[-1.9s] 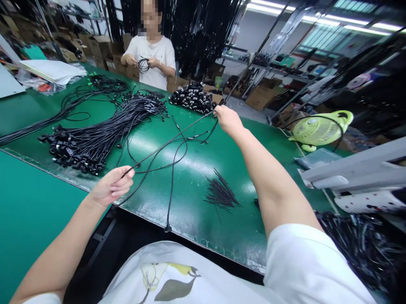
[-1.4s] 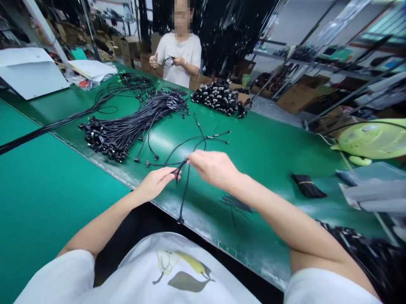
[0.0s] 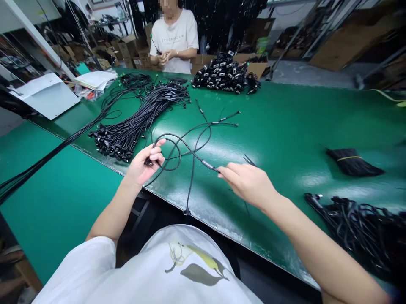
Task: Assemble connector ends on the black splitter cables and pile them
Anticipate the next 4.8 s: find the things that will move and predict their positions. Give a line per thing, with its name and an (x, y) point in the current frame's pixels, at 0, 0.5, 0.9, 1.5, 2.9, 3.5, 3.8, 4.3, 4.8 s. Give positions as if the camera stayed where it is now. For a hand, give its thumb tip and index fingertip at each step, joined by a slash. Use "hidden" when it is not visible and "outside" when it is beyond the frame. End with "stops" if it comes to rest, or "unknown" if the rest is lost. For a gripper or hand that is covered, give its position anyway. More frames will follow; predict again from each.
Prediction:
black splitter cable: (178, 144) (174, 142) (193, 176) (196, 180) (213, 208) (215, 196) (209, 184) (212, 182) (195, 195)
black twist tie: hidden hidden hidden hidden hidden hidden (259, 168) (226, 177) hidden
left hand: (154, 146)/(159, 139) (141, 137)/(148, 135) (193, 182)/(192, 187) (192, 183)/(187, 197) (218, 206)/(210, 218) (216, 198)/(208, 207) (210, 185)/(207, 192) (211, 184)/(212, 178) (211, 196)/(204, 201)
right hand: (221, 174)/(221, 174) (228, 171)/(219, 165) (202, 174)/(199, 171) (209, 168)/(199, 172) (212, 213)/(212, 209) (242, 182)/(238, 181) (262, 172)/(262, 174) (224, 178)/(221, 180) (203, 204)/(202, 201)

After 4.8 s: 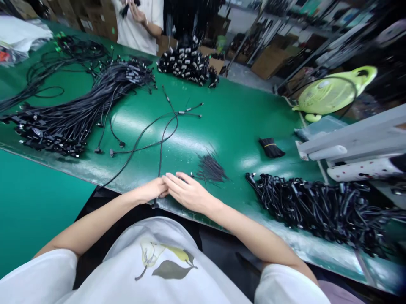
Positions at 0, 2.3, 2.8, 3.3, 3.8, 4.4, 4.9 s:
black splitter cable: (162, 187) (183, 162) (186, 169) (183, 175) (188, 176) (192, 175) (186, 176)
left hand: (178, 187)/(172, 191) (228, 191)/(226, 190) (186, 179)/(189, 176) (188, 179)/(184, 182) (183, 178)/(183, 168) (197, 178)/(193, 173) (189, 174)/(189, 165)
right hand: (171, 195)/(169, 192) (174, 171)/(180, 173) (184, 176)/(189, 185) (189, 180)/(184, 175) (199, 184)/(195, 176) (200, 185)/(191, 188) (196, 185)/(190, 175)

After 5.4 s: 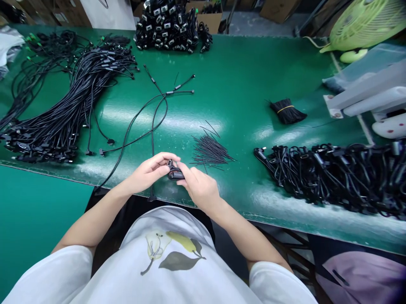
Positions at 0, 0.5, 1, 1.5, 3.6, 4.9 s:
black splitter cable: (175, 171) (188, 169) hidden hidden hidden hidden
black splitter cable: (153, 127) (153, 127) (153, 127) (153, 127) (66, 105) (125, 122)
left hand: (170, 167)/(177, 160) (175, 177)/(177, 160) (151, 177)/(154, 166) (120, 165)/(117, 154) outside/(14, 147) (52, 138)/(54, 125)
right hand: (176, 181)/(176, 163) (197, 175)/(198, 161) outside (162, 169)/(152, 167) (116, 103)/(123, 105) (172, 126)/(168, 120)

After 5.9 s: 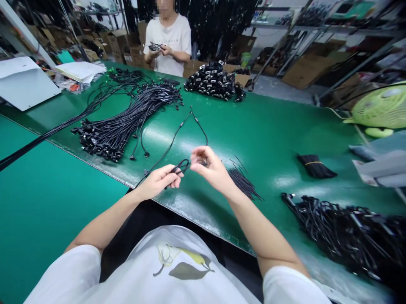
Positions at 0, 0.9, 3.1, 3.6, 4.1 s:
black splitter cable: (181, 167) (189, 175) hidden (181, 213) (200, 190)
left hand: (177, 173)/(181, 176) (183, 176)/(182, 184) unknown
right hand: (188, 164)/(188, 155) (195, 173)/(192, 167) unknown

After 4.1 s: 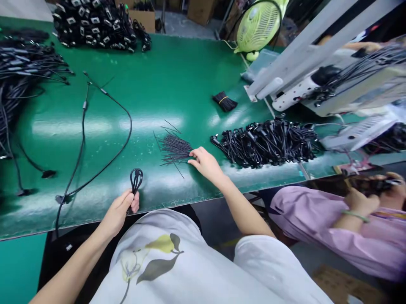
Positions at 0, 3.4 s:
left hand: (136, 193)/(136, 203) (128, 196)/(137, 183)
right hand: (189, 159)/(189, 158) (131, 191)/(133, 191)

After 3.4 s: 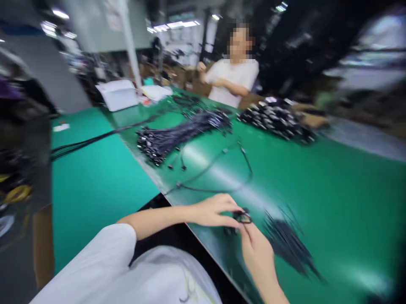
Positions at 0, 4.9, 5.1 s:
black splitter cable: (203, 171) hidden outside

